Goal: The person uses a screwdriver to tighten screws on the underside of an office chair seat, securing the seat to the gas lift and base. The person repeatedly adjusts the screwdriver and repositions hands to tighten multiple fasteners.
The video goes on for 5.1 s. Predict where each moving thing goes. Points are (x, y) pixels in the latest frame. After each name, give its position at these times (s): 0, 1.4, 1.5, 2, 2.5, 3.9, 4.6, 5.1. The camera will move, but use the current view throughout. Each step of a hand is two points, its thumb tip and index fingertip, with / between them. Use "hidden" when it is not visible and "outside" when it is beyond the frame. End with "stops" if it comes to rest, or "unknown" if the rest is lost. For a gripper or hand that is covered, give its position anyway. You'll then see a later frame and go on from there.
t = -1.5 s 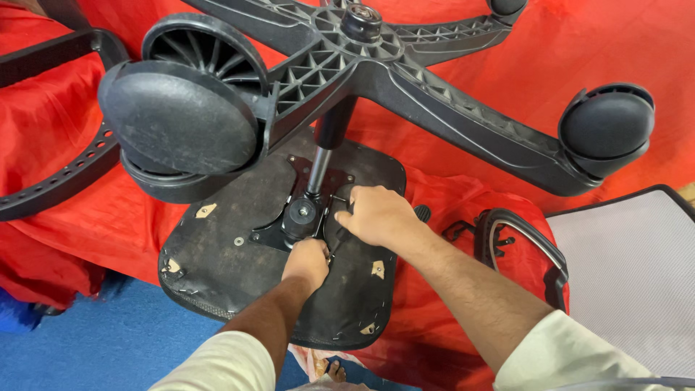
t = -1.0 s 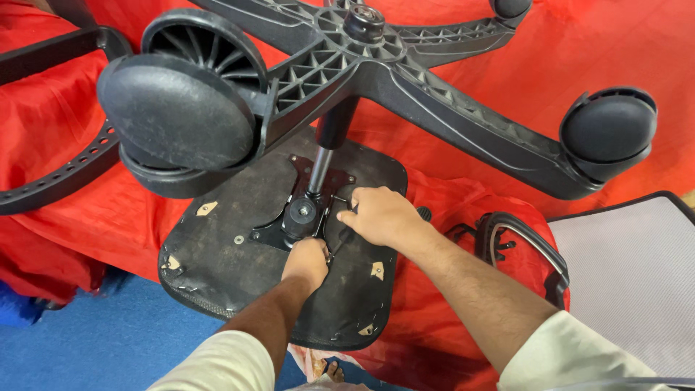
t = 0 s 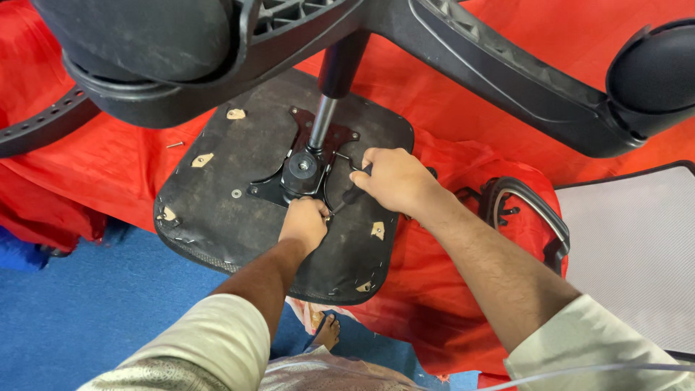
left hand: (322, 218)/(327, 214) (330, 224)/(329, 218) (329, 222)/(331, 216) (328, 226)/(331, 218) (330, 227)/(327, 220) (325, 229)/(325, 225) (320, 232)/(326, 223) (319, 235)/(330, 225)
right hand: (355, 178)/(368, 167) (351, 184)/(351, 163) (352, 181)/(357, 167) (353, 186)/(361, 172) (357, 188)/(363, 173) (353, 189)/(355, 168) (345, 182)/(363, 175) (346, 182)/(362, 173)

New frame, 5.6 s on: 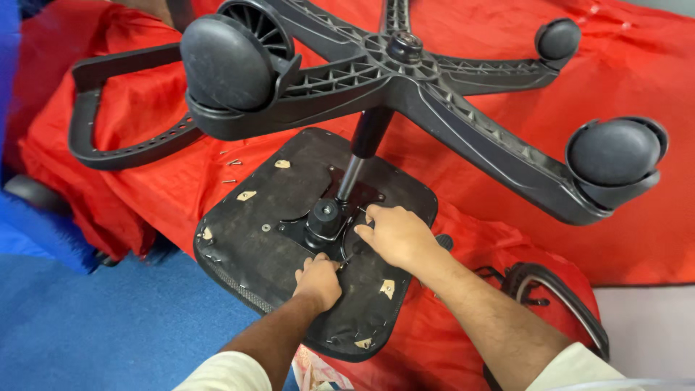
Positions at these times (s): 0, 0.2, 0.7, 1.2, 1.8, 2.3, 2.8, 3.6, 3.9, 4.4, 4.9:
left hand: (331, 284)/(340, 269) (336, 288)/(343, 271) (342, 296)/(345, 271) (338, 293)/(345, 267) (333, 291)/(341, 267) (330, 292)/(340, 268) (327, 293)/(338, 267) (335, 284)/(341, 268) (338, 271)/(338, 273) stops
right hand: (360, 232)/(374, 224) (366, 234)/(371, 217) (372, 234)/(375, 217) (369, 240)/(368, 214) (366, 229)/(368, 211) (360, 233)/(363, 212) (359, 230)/(361, 208) (359, 236)/(364, 217) (357, 234)/(364, 225) (361, 239)/(362, 219) (357, 238)/(361, 228)

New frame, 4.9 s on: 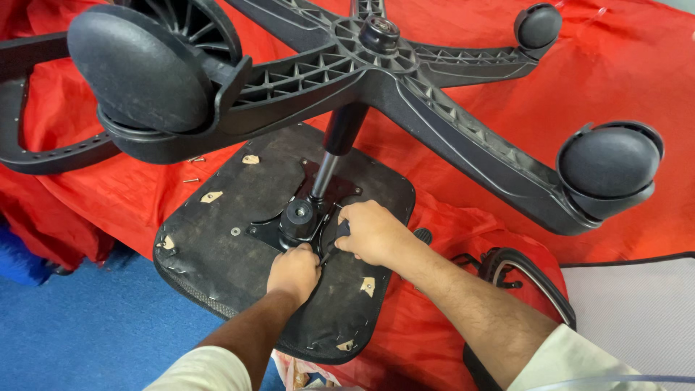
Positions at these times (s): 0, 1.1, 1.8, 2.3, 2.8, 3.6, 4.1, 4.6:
left hand: (319, 268)/(314, 271) (315, 267)/(315, 267) (330, 266)/(327, 256) stops
right hand: (339, 243)/(343, 231) (337, 242)/(346, 219) (337, 240)/(346, 219) (329, 252)/(332, 215) (334, 242)/(340, 228) (336, 241)/(340, 229) (338, 252)/(336, 216) (335, 247)/(342, 231)

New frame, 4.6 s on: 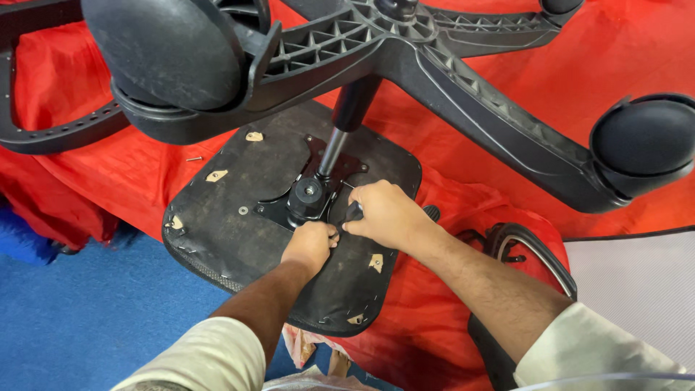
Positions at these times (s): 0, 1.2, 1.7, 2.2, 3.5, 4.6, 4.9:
black-handled screwdriver: (350, 217) (354, 222) (394, 230) (448, 256) (430, 262) (439, 260) (441, 259)
small silver screw: hidden (326, 238) hidden hidden (337, 224) stops
left hand: (330, 242)/(336, 238) (320, 238)/(328, 236) (314, 247)/(324, 234) (329, 270)/(324, 228) (401, 243)/(401, 237) (393, 249)/(393, 239) (393, 245)/(393, 234)
right hand: (348, 227)/(354, 210) (350, 233)/(365, 220) (410, 216)/(422, 226) (489, 247)/(471, 253) (421, 228)/(420, 225) (418, 235)/(414, 226) (422, 228)/(422, 223)

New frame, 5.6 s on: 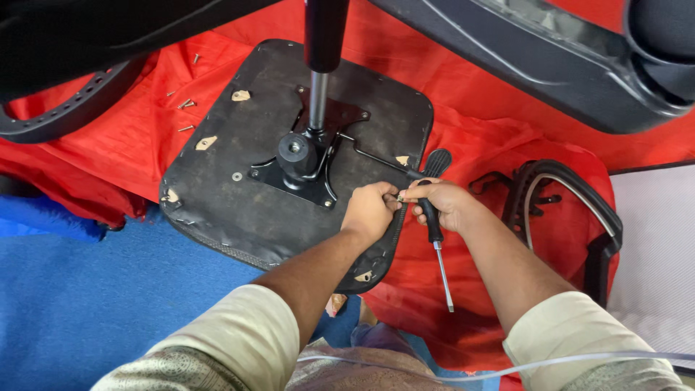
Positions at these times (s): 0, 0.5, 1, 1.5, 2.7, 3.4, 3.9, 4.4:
black-handled screwdriver: (437, 241) (439, 253) (479, 272) (467, 237) hidden (452, 199) (483, 232) (420, 238)
small silver screw: (399, 199) (360, 204) (406, 208) (425, 194) hidden hidden hidden hidden
small silver screw: hidden hidden hidden hidden (433, 199) (442, 197) (432, 203) (354, 211)
left hand: (398, 204)/(398, 197) (356, 206)/(361, 203) (406, 211)/(408, 202) (420, 206)/(422, 204) (402, 223)/(407, 213) (385, 223)/(387, 215) (384, 222)/(387, 207) (366, 225)/(365, 211)
right hand: (403, 193)/(411, 191) (401, 200)/(409, 207) (448, 218)/(450, 226) (437, 212)/(432, 203) (441, 198)/(439, 198) (453, 209)/(453, 205) (435, 200)/(438, 199) (353, 209)/(362, 209)

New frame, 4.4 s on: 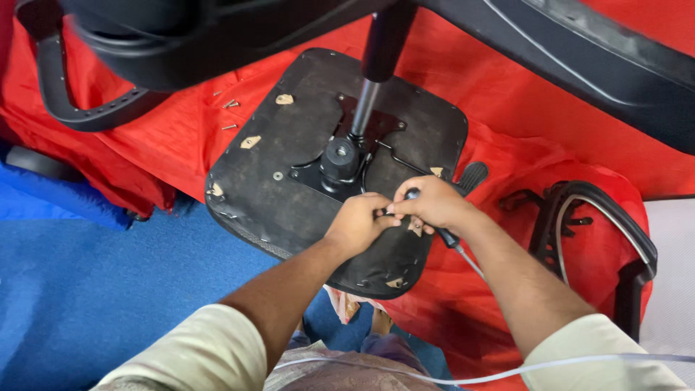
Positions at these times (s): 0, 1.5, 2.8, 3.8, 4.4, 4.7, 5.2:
black-handled screwdriver: (452, 241) (352, 201) (290, 155) (284, 152) (283, 150) (280, 152) (285, 153)
small silver screw: (388, 211) (292, 186) stops
left hand: (398, 225)/(397, 212) (289, 185)/(289, 183) (295, 188)/(292, 184) stops
right hand: (389, 209)/(396, 209) (325, 185)/(340, 157) (312, 114)/(311, 108) (284, 113)/(291, 101) (277, 112)/(294, 104) (267, 112)/(290, 91) (279, 121)/(300, 96)

